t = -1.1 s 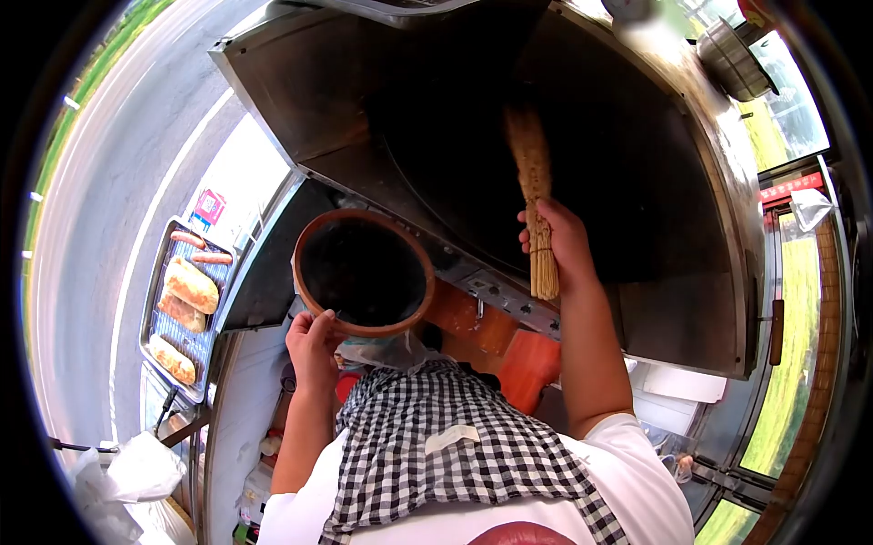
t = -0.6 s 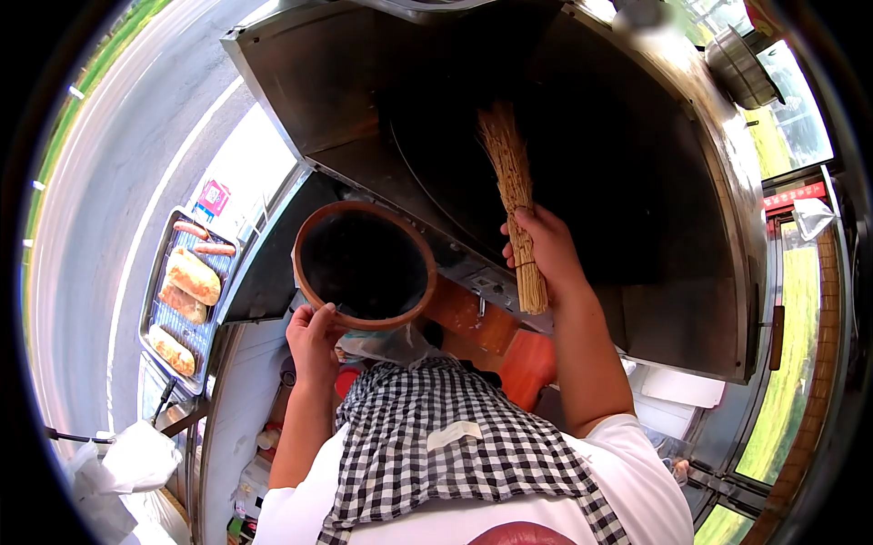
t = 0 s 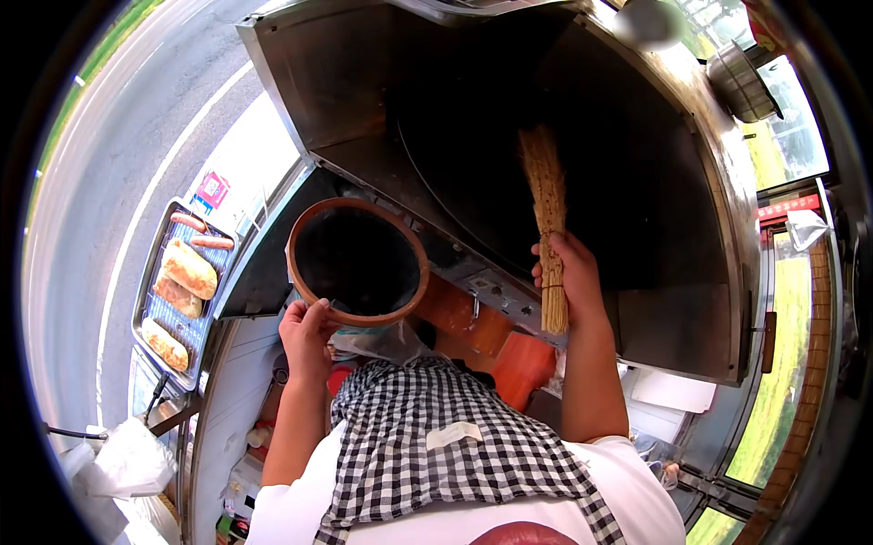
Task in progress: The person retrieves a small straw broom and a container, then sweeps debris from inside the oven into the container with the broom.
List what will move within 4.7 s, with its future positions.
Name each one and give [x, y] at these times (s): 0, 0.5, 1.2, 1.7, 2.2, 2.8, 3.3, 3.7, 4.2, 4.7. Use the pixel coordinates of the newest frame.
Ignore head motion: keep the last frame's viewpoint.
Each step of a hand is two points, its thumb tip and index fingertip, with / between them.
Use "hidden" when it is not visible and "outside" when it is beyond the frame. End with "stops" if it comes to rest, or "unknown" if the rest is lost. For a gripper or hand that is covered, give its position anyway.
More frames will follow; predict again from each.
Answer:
small straw broom: [550, 229] [562, 183] [523, 190] [486, 233] [508, 228] [492, 254] [486, 256] [512, 244] [534, 243] [517, 254]
teal container with brown rim: [357, 264] [357, 267] [349, 269] [331, 277] [325, 282] [331, 280] [329, 286] [331, 288] [356, 270] [364, 267]
right hand: [556, 236]/[545, 231] [569, 179]/[556, 184] [527, 187]/[517, 191] [496, 256]/[490, 237] [512, 251]/[506, 239] [503, 274]/[496, 264] [503, 278]/[493, 269] [523, 265]/[515, 254] [535, 257]/[529, 248] [515, 275]/[511, 258]

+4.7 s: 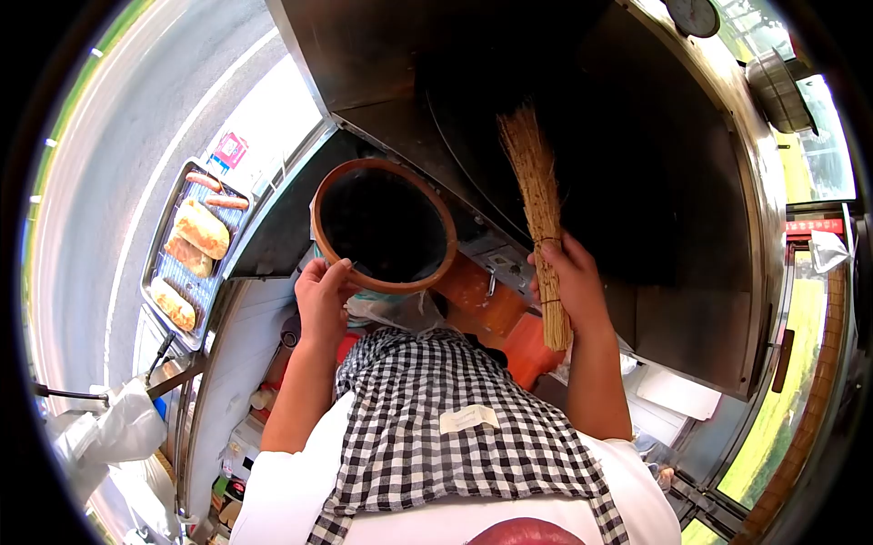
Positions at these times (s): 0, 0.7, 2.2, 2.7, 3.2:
small straw broom: [543, 228] [504, 237] [467, 255] [523, 241] [494, 214]
teal container with brown rim: [382, 229] [393, 230] [380, 285] [364, 264] [357, 275]
left hand: [345, 259]/[339, 266] [350, 261]/[345, 265] [347, 299]/[345, 303] [337, 284]/[337, 288] [335, 302]/[334, 305]
right hand: [541, 249]/[537, 231] [522, 272]/[511, 249] [468, 265]/[465, 259] [520, 261]/[517, 246] [495, 238]/[496, 215]

